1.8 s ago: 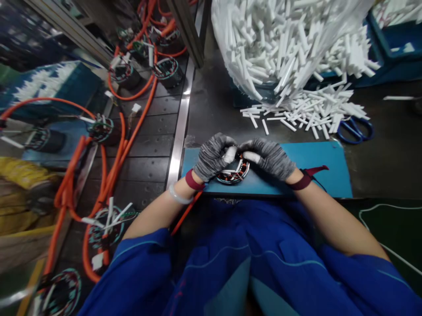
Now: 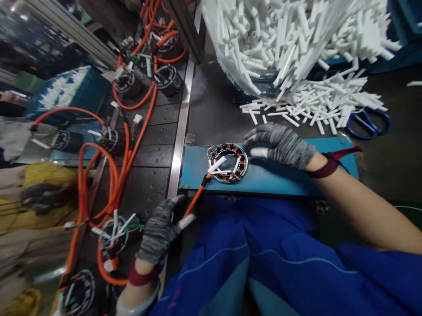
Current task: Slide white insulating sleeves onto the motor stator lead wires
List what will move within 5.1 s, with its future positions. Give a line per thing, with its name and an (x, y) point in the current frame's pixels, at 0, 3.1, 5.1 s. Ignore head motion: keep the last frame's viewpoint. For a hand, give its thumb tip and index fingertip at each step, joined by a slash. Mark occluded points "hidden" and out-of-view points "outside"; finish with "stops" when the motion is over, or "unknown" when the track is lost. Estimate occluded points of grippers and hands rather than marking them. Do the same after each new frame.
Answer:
motor stator with orange cable: (228, 163) (234, 160) (199, 83)
right hand: (250, 151)/(245, 145) (248, 175)/(241, 162) (196, 96)/(198, 84)

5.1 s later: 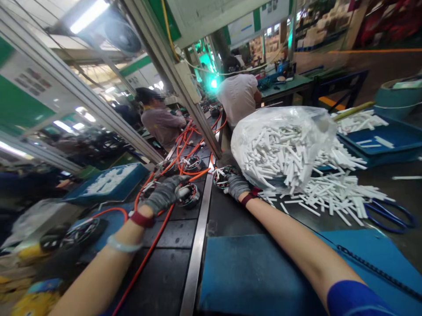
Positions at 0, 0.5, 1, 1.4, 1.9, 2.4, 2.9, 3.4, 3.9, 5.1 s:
motor stator with orange cable: (224, 177) (223, 170) (222, 164) stops
motor stator with orange cable: (188, 195) (188, 195) (188, 195) (180, 207) (195, 228) (259, 274) (260, 259) (267, 285) (267, 279) (275, 275)

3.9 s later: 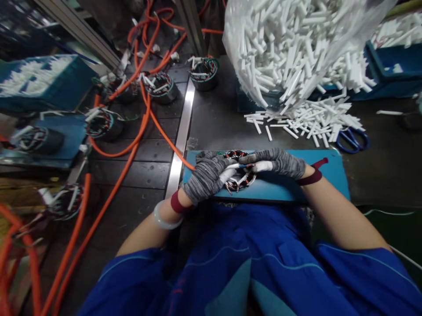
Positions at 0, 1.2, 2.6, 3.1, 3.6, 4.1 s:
motor stator with orange cable: (238, 171) (241, 172) (236, 158) stops
white insulating sleeve: hidden hidden hidden hidden (269, 158) (256, 156)
left hand: (230, 169)/(234, 163) (251, 175)/(245, 167) (227, 179)/(236, 169) (226, 177)/(239, 171) (229, 178)/(239, 171) (231, 180)/(241, 170)
right hand: (253, 171)/(240, 161) (257, 167)/(255, 164) (264, 166)/(254, 160) (258, 168)/(253, 166) (260, 162)/(258, 157) (248, 156)/(249, 155)

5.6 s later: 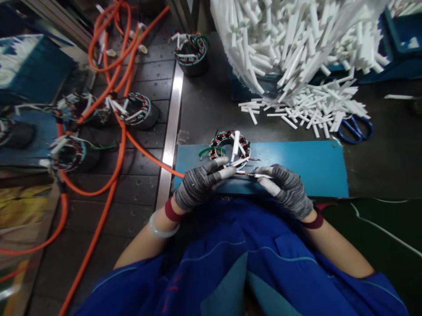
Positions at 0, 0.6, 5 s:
motor stator with orange cable: (230, 150) (229, 150) (188, 80)
right hand: (260, 178)/(256, 172) (235, 167)/(231, 186) (183, 94)/(184, 85)

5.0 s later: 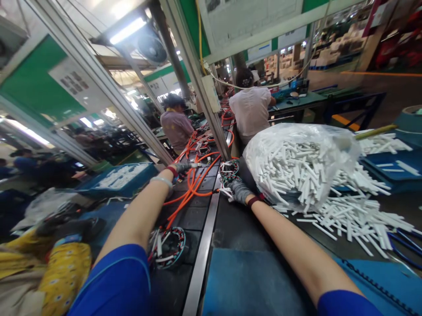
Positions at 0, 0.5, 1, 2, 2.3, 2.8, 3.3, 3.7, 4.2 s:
motor stator with orange cable: (169, 247) (169, 247) (169, 247) (249, 290) (260, 283) (259, 285) (267, 291) (268, 292) (270, 305)
right hand: (223, 194)/(224, 188) (227, 196)/(226, 188) (227, 195)/(228, 183) (297, 312)/(284, 290) (292, 315)/(273, 294) (264, 289)/(259, 286) (294, 283)/(282, 267) (273, 300)/(278, 289) outside/(278, 290)

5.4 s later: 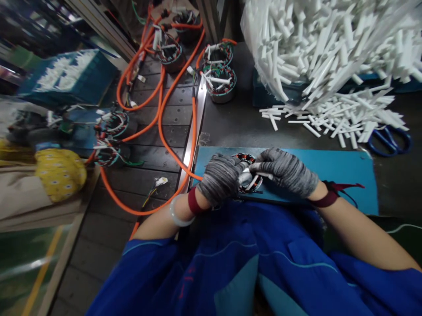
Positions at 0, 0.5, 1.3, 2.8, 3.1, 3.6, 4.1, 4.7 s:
white insulating sleeve: hidden hidden (287, 139) (273, 170) (263, 173) (268, 170) stops
white insulating sleeve: hidden hidden hidden (312, 132) (312, 132) (306, 138) (280, 181) (273, 191)
left hand: (249, 172)/(243, 165) (227, 198)/(234, 171) (240, 193)/(241, 180) (243, 190)/(250, 175) (242, 189)/(249, 177) (242, 190)/(252, 184) (242, 190)/(251, 183) (237, 190)/(258, 182)
right hand: (255, 171)/(248, 168) (258, 186)/(260, 179) (287, 140)/(283, 134) (266, 172)/(268, 173) (260, 162)/(270, 186) (302, 141)/(304, 136) (274, 183)/(266, 176) (264, 194)/(260, 192)

